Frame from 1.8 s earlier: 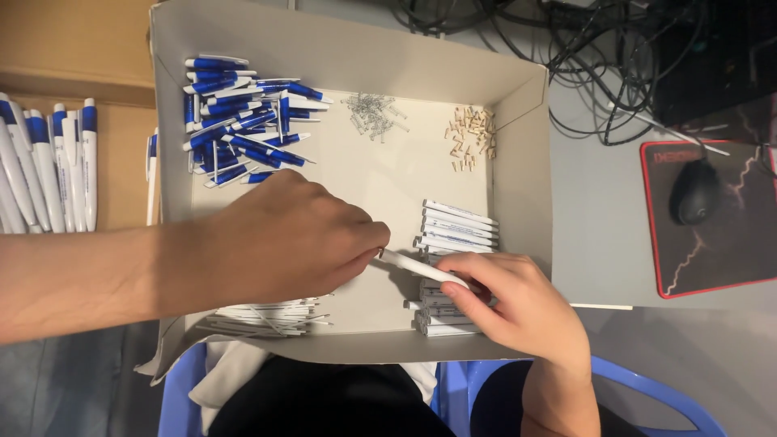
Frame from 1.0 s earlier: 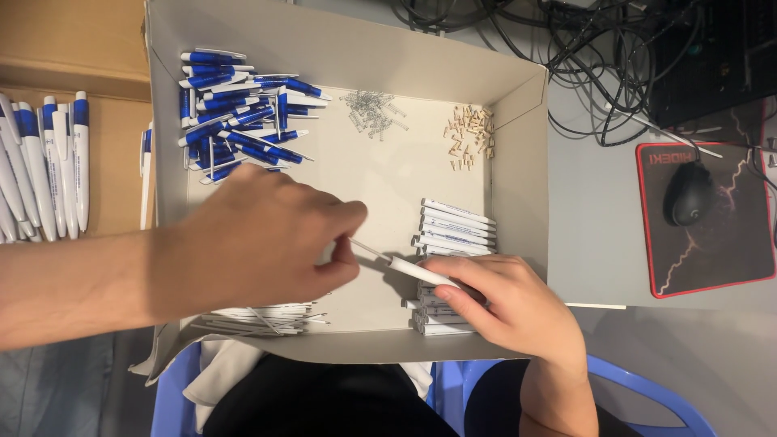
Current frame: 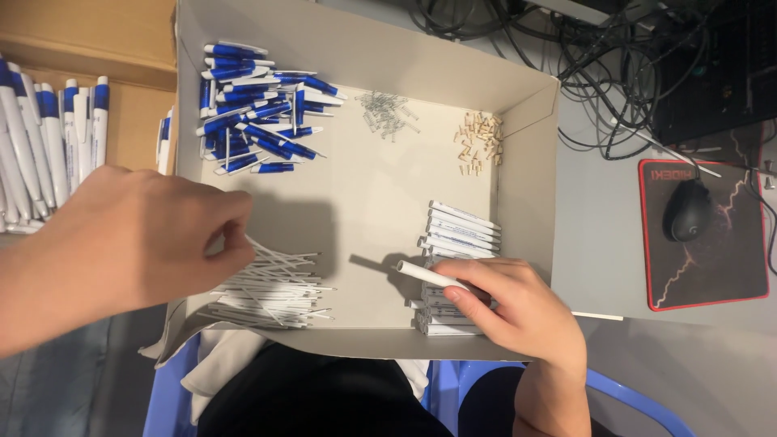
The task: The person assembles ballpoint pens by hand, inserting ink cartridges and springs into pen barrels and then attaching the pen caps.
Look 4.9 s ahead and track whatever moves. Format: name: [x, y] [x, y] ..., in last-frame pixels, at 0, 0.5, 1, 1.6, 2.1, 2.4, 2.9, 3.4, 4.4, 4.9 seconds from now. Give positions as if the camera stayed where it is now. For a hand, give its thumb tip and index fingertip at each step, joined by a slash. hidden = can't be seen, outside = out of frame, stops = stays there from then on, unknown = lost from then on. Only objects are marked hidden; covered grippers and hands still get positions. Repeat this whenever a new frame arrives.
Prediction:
white pen barrel: [437, 279] [435, 280] [432, 285] [434, 286] [432, 291] [432, 292] [431, 293] [432, 292] [475, 292] hidden
thin white ink cartridge: [267, 251] [282, 226] hidden hidden hidden hidden hidden [380, 287] hidden hidden
left hand: [228, 227]/[190, 254] [228, 228]/[244, 219] [231, 243]/[238, 271] [373, 282]/[376, 309] [375, 284]/[382, 305] [377, 285]/[380, 307] [373, 288]/[376, 312] [363, 286]/[364, 303] [356, 108]/[362, 122] [355, 86]/[353, 100]
right hand: [451, 289]/[436, 279] [450, 288]/[435, 279] [450, 292]/[430, 282] [447, 294]/[425, 276] [444, 298]/[429, 288] [442, 298]/[430, 288] [441, 300]/[429, 290] [441, 299]/[429, 289] [488, 299]/[485, 295] [482, 299]/[487, 298]

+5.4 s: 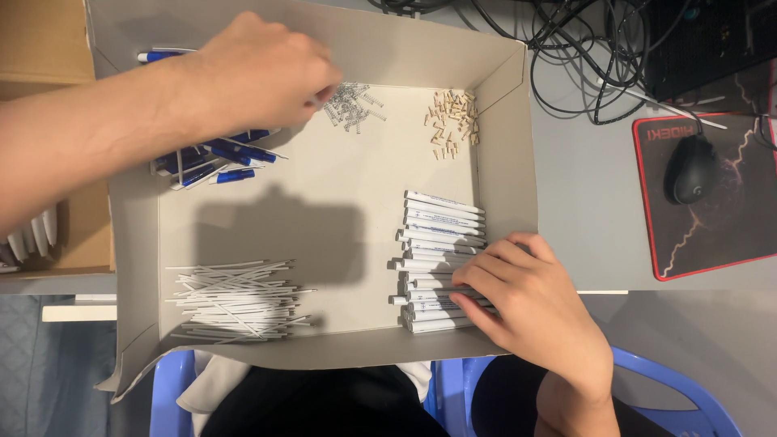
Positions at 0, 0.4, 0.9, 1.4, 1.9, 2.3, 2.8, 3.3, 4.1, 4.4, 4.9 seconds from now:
white printed pen barrel: [112, 208] [112, 208] [112, 208] [112, 208] [112, 208] [112, 208] [112, 208] [81, 198] outside [243, 268] [346, 262]
blue pen cap with white clip: [104, 149] [104, 149] [104, 149] [104, 149] [104, 149] [104, 149] [104, 149] [69, 137] [95, 189] [115, 227] [258, 259]
left hand: [304, 94]/[308, 105] [269, 97]/[261, 106] [284, 97]/[266, 111] [286, 101]/[281, 113] [350, 130]/[356, 138] [217, 164]/[236, 153] [15, 150]/[22, 128] [67, 167]/[72, 118] outside [221, 267]/[185, 260] [310, 306]/[320, 279]
right hand: [454, 292]/[461, 286] [453, 291]/[460, 285] [453, 293]/[459, 288] [453, 292]/[459, 285] [454, 291]/[458, 283] [452, 291]/[453, 285] [443, 294]/[442, 290] [442, 291]/[439, 291] [444, 283]/[440, 281] [419, 278]/[413, 260] [385, 274]/[381, 272]

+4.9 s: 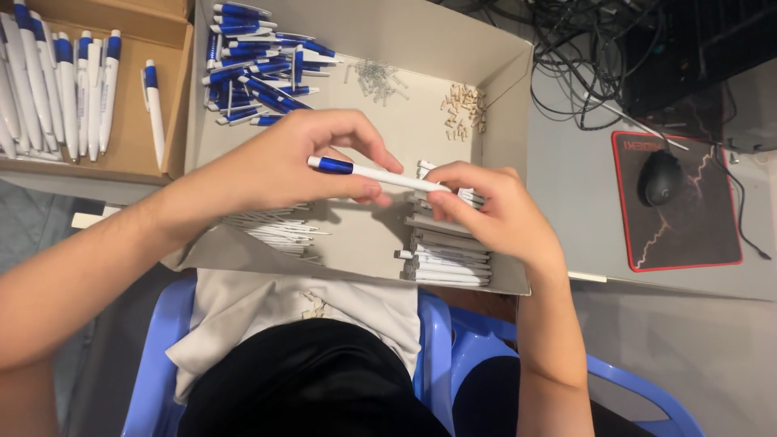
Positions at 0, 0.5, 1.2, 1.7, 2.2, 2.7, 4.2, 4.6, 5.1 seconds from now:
white printed pen barrel: [401, 181] [415, 175] [412, 154] stops
blue pen cap with white clip: [334, 165] [347, 156] [364, 144] stops
left hand: [382, 193]/[391, 173] [369, 177]/[374, 172] [347, 143]/[358, 150] [347, 138]/[358, 147] [344, 136]/[357, 146] [340, 139]/[355, 149] [352, 159]/[361, 139] [352, 153]/[361, 147] [354, 144]/[352, 153]
right hand: [431, 194]/[425, 197] [456, 181]/[447, 201] [456, 157]/[464, 196] [457, 152]/[463, 196] [452, 153]/[457, 190] [446, 158]/[447, 184] [446, 157]/[446, 187] [446, 164]/[444, 188] [456, 156]/[438, 171]

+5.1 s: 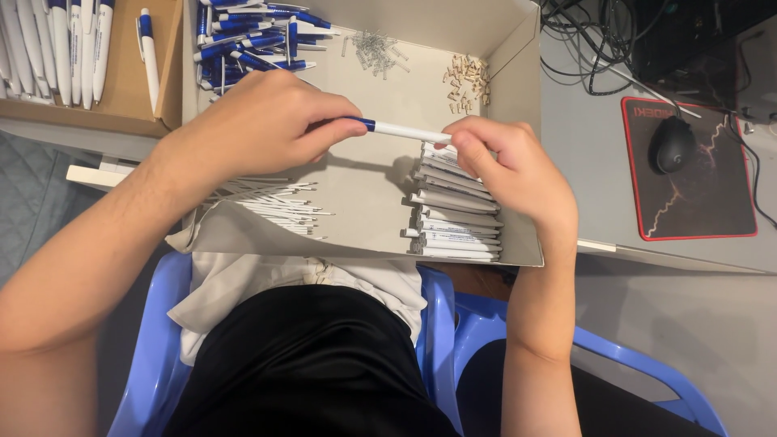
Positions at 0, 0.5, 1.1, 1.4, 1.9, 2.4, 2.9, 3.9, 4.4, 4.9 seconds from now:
blue pen cap with white clip: [362, 124] [357, 117] [359, 114] [359, 121] [354, 112] [355, 105] [355, 108] stops
left hand: [355, 126]/[353, 136] [354, 122]/[351, 132] [352, 116]/[355, 125] [354, 107]/[338, 143] [345, 120]/[364, 105] [347, 114]/[363, 106] [346, 117]/[367, 105] [347, 116]/[365, 117] stops
right hand: [460, 135]/[442, 152] [454, 143]/[464, 145] [462, 137]/[464, 151] [464, 143]/[461, 138] [464, 148]/[464, 136] [463, 141]/[446, 141] [467, 140]/[456, 144] [467, 139]/[455, 139] [463, 144]/[452, 129] [463, 147]/[454, 139]

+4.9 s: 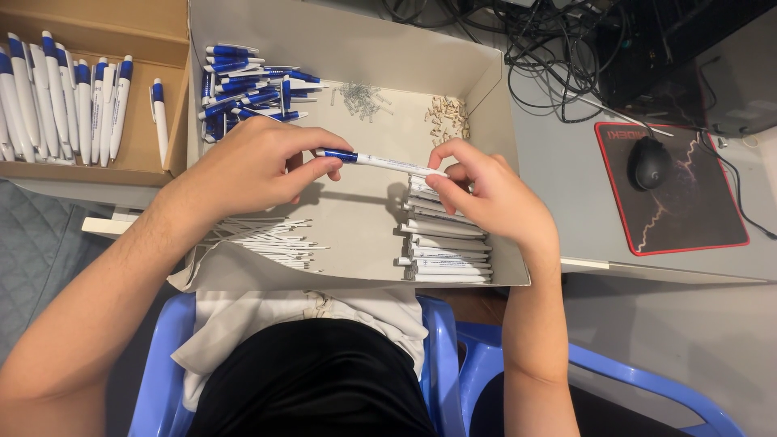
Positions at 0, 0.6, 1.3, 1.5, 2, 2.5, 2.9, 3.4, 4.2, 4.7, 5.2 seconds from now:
white printed pen barrel: [399, 166] [397, 170] [395, 173] [399, 174] [398, 174] [407, 162] [434, 131] [457, 120] [453, 123] [433, 138] [425, 153]
blue pen cap with white clip: [339, 155] [340, 157] [340, 160] [341, 162] [342, 161] [337, 150] [314, 116] [389, 66] hidden hidden hidden
left hand: [330, 162]/[346, 162] [330, 164]/[348, 161] [327, 167]/[346, 164] [328, 168]/[349, 163] [328, 169]/[346, 166] [322, 160]/[341, 147] [304, 126]/[304, 117] [379, 64]/[379, 64] unknown
right hand: [438, 179]/[429, 173] [438, 172]/[424, 184] [434, 177]/[420, 190] [429, 189]/[426, 180] [431, 185]/[416, 181] [437, 182]/[429, 176] [456, 160]/[452, 162] [475, 154]/[469, 158] [474, 158]/[467, 162] [462, 167]/[457, 171] [459, 171]/[440, 166]

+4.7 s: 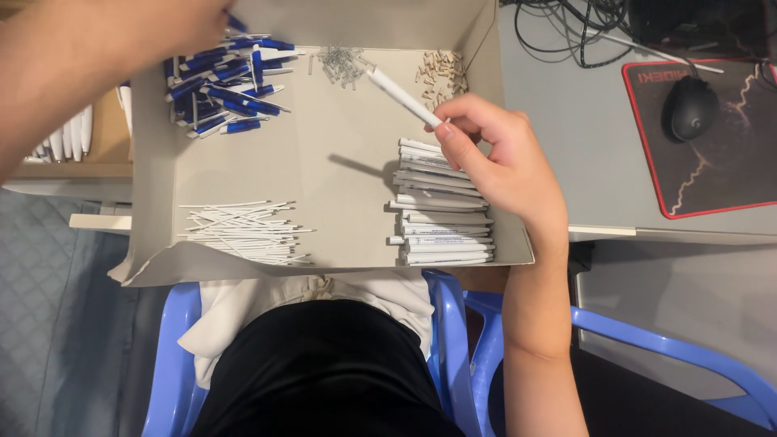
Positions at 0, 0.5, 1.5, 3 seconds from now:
white printed pen barrel: [406, 98] [399, 116] [372, 179] [399, 162]
right hand: [440, 129]/[436, 134] [439, 134]/[417, 130] [372, 192]/[362, 174] [400, 168]/[391, 165]

